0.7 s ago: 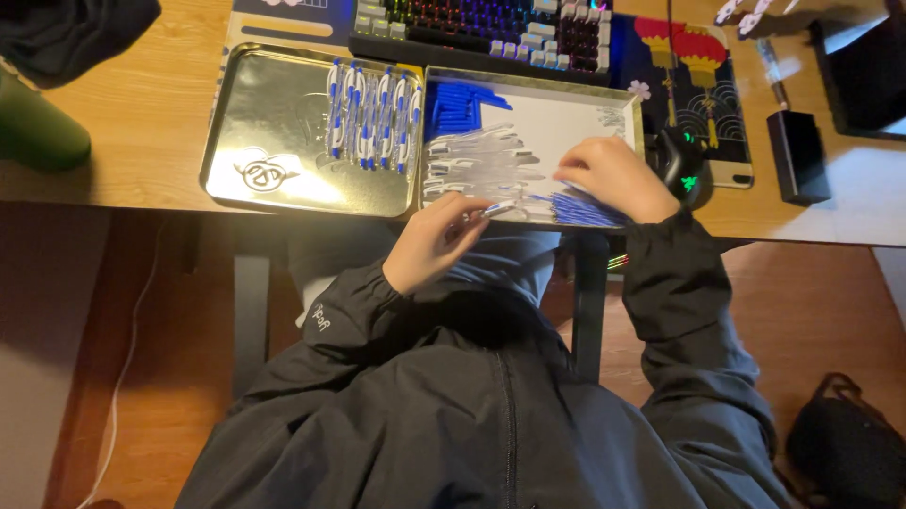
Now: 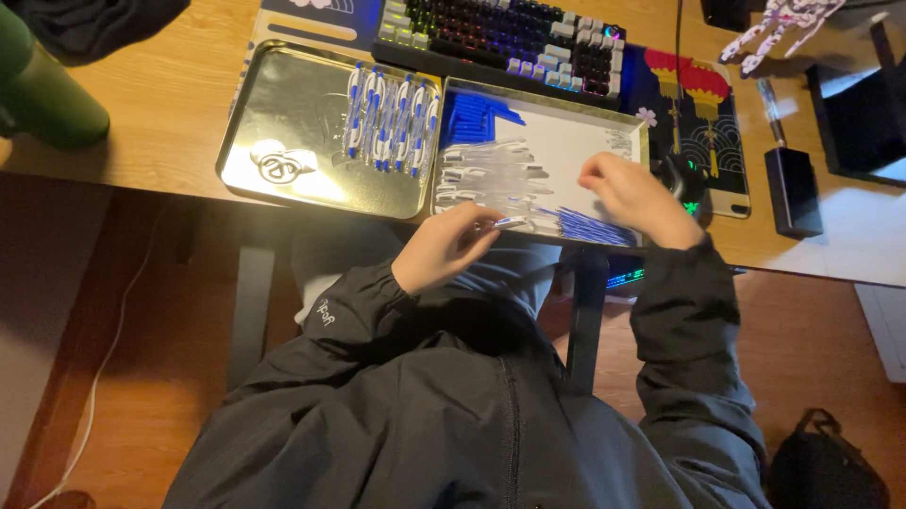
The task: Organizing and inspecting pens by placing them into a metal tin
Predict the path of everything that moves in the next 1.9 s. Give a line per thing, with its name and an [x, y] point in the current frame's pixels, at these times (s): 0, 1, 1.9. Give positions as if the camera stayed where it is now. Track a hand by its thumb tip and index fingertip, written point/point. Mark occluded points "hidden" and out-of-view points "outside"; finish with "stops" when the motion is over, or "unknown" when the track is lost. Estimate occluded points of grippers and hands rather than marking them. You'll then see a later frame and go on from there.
thin blue pen refill: hidden [623, 194] [556, 204]
right hand: [582, 182]/[584, 181] [626, 187]/[633, 168] [522, 213]/[522, 208]

